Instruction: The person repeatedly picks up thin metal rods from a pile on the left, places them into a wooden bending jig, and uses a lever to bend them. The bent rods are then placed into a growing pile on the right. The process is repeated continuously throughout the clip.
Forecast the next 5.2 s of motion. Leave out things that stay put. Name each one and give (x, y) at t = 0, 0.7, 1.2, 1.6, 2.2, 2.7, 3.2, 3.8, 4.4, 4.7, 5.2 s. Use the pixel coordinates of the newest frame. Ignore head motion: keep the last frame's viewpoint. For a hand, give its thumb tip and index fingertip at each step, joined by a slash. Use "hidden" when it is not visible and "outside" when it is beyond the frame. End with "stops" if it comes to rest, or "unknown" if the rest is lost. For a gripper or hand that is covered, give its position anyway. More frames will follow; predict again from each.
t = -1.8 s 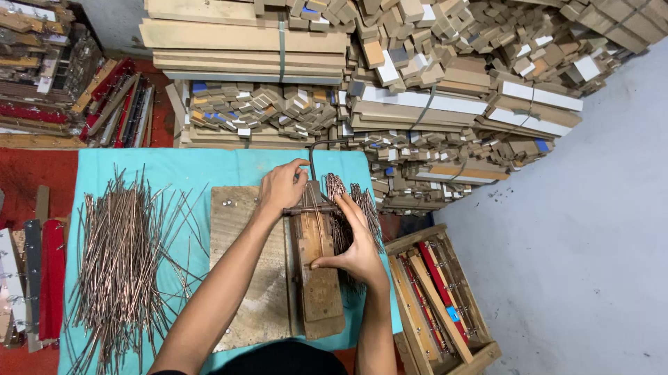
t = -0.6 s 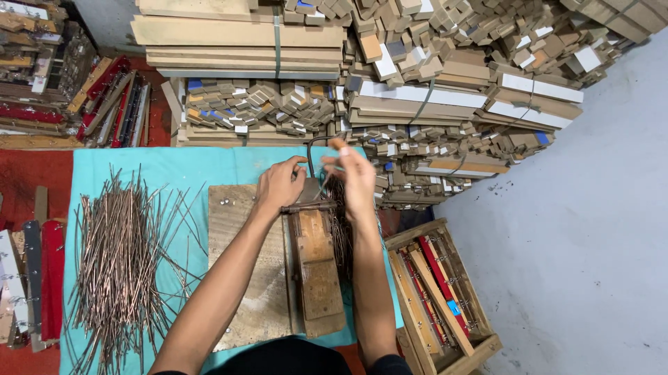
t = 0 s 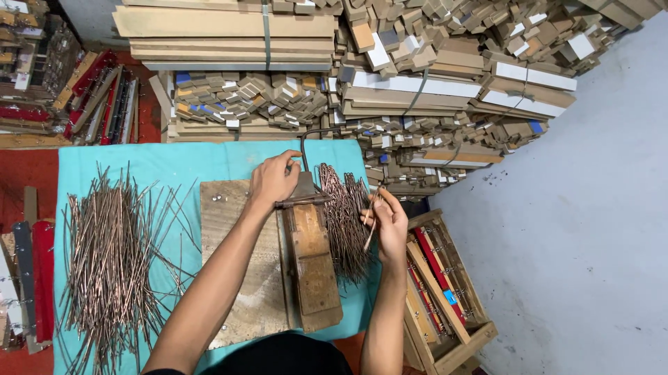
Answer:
small bunch of copper rods: (372, 223) (354, 208) hidden hidden hidden hidden hidden hidden hidden hidden hidden
small bunch of copper rods: hidden hidden hidden hidden (170, 203) (176, 192) (187, 175) (248, 178) (262, 178) (253, 142) (266, 151)
left hand: (298, 164)/(302, 159) (296, 164)/(301, 158) (298, 164)/(304, 153) (214, 160)/(203, 141) (163, 214)/(153, 183) (176, 205)/(170, 179) (201, 178)/(201, 155) (249, 176)/(249, 147) (261, 178)/(267, 157) (260, 150)/(256, 126) (258, 141)/(244, 118)
right hand: (377, 203)/(381, 190) (340, 214)/(344, 197) (359, 221)/(376, 202) (325, 251)/(333, 224) (296, 263)/(305, 229) (296, 264)/(304, 230) (295, 264)/(303, 230) (295, 261)/(302, 228) (297, 260)/(305, 227) (297, 260)/(305, 227) (302, 257)/(313, 224)

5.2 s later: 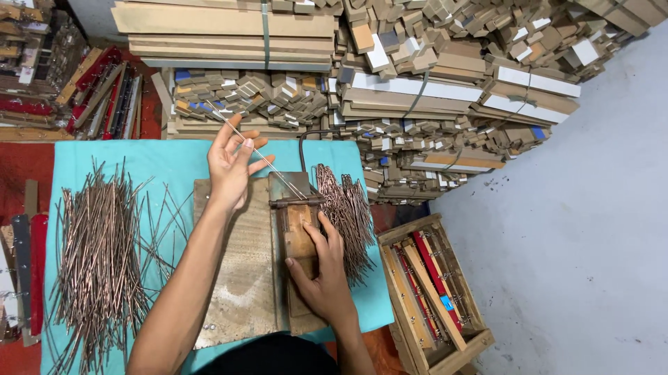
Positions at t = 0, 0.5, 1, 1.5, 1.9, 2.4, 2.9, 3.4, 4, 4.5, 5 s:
curved metal bending lever: (302, 153) (302, 153) (302, 153) (301, 153) (304, 147) (305, 136) (306, 131) (316, 105) (354, 293) (371, 258) (329, 129)
small bunch of copper rods: (257, 151) (290, 190) (296, 196) (300, 196) (299, 197) (298, 236) stops
left hand: (251, 140)/(238, 117) (288, 169)/(292, 146) (298, 181)/(300, 158) (302, 181)/(305, 157) (304, 182)/(305, 157) (284, 154)/(285, 138) (294, 161)/(293, 157) (289, 161)/(294, 158) stops
right hand: (290, 259)/(303, 226) (306, 253)/(319, 220) (353, 218)/(345, 203) (308, 162)/(311, 169) (308, 147)/(315, 157) (293, 160)/(313, 159) (294, 145)/(302, 162) (310, 114)/(303, 132) (325, 257)/(342, 260) (344, 202)/(355, 199) (323, 158)/(304, 158)

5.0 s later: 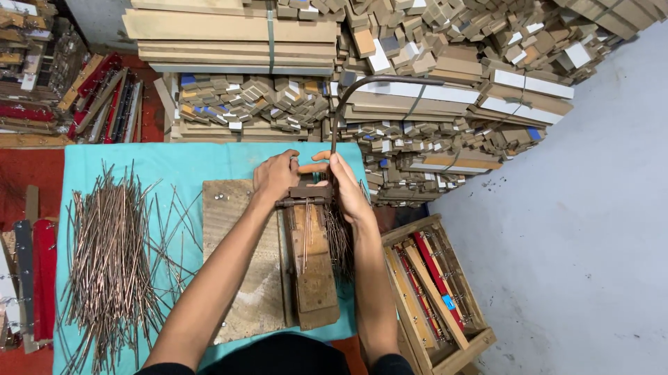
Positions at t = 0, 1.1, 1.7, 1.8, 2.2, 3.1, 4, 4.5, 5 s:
curved metal bending lever: (335, 127) (306, 156) stops
small bunch of copper rods: (307, 231) (307, 231) (307, 228) (306, 226) (311, 226) (366, 207) hidden hidden hidden
left hand: (293, 161)/(297, 156) (296, 161)/(302, 157) (297, 161)/(304, 157) (295, 160)/(301, 156) (296, 160)/(302, 157) (298, 162)/(305, 159) (197, 183)/(193, 166) (171, 215)/(162, 192) (151, 212)/(144, 186)
right hand: (331, 155)/(311, 156) (306, 162)/(317, 180) (311, 192)/(300, 183) (309, 195)/(298, 185) (306, 192)/(306, 185) (358, 180)/(362, 171) (361, 202)/(362, 200) (297, 238)/(297, 236) (291, 237)/(293, 236)

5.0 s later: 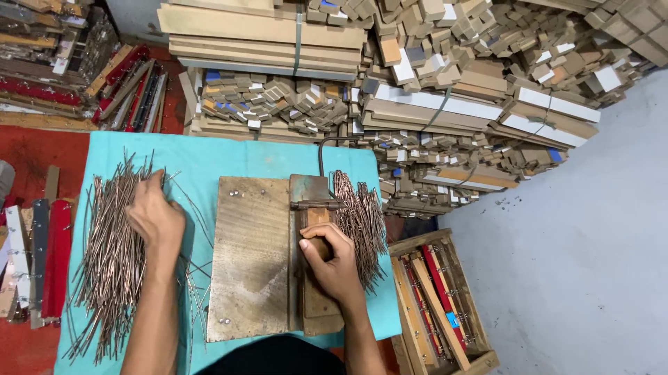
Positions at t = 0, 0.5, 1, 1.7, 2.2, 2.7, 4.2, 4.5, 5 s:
small bunch of copper rods: (167, 187) (184, 193) (202, 182) (202, 180) (232, 173) (245, 178) (280, 144) (284, 147) (302, 162)
left hand: (165, 202)/(161, 176) (183, 203)/(178, 175) (203, 188)/(207, 166) (203, 164)/(211, 149) (232, 172)/(225, 153) (245, 171)/(245, 152) (278, 140)/(265, 109) (282, 142)/(270, 113) (300, 153)/(297, 127)
right hand: (302, 240)/(304, 239) (303, 239)/(304, 238) (303, 239)/(304, 238) (303, 238)/(304, 238) (304, 237)/(304, 236) (304, 237)/(304, 236) (354, 242)/(340, 238) stops

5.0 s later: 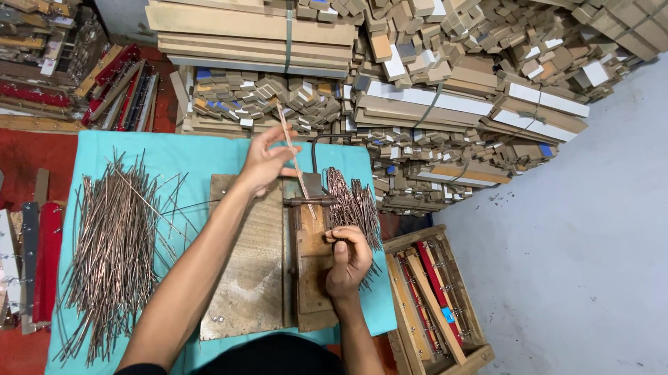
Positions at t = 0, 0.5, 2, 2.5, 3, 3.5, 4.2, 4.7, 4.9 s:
curved metal bending lever: (314, 156) (314, 156) (320, 139) (322, 132) (346, 108) (376, 283) (383, 264) (344, 122) (340, 117)
small bunch of copper rods: (295, 160) (311, 195) (316, 195) (311, 231) stops
left hand: (293, 151)/(289, 126) (313, 184)/(312, 156) (314, 180)/(312, 153) (307, 166)/(307, 164) (302, 165)/(309, 163) stops
right hand: (343, 240)/(332, 236) (343, 240)/(332, 238) (313, 160)/(319, 171) (319, 152)/(320, 165) (341, 120)/(333, 127) (343, 241)/(359, 236) (364, 211)/(363, 211) (340, 158)/(323, 172) (339, 154)/(328, 171)

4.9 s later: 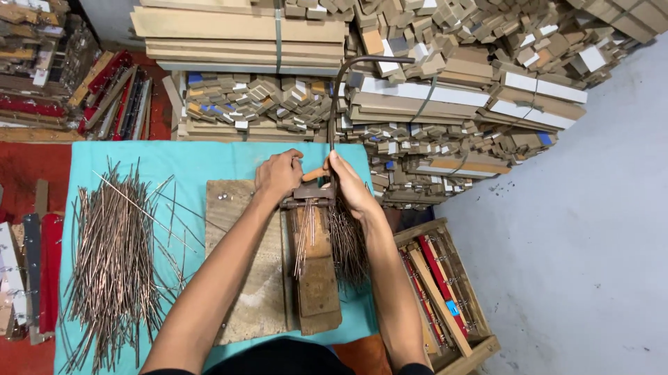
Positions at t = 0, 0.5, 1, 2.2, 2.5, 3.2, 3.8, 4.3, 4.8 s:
curved metal bending lever: (333, 115) (313, 146) (311, 158) stops
small bunch of copper rods: (306, 232) (306, 232) (306, 232) (305, 231) (301, 198) (367, 208) (356, 228) (358, 238) hidden
left hand: (297, 161)/(303, 159) (298, 160)/(304, 160) (298, 160)/(304, 159) (297, 160)/(303, 157) (299, 162)/(306, 160) (299, 163)/(305, 161) (299, 164)/(304, 161) (300, 164)/(305, 163) (236, 152)/(232, 140)
right hand: (334, 152)/(323, 170) (316, 161)/(319, 171) (315, 171)/(329, 191) (304, 201)/(301, 190) (309, 174)/(318, 170) (368, 177)/(371, 167) (352, 207)/(354, 202) (357, 213)/(351, 207) (334, 227)/(327, 217)

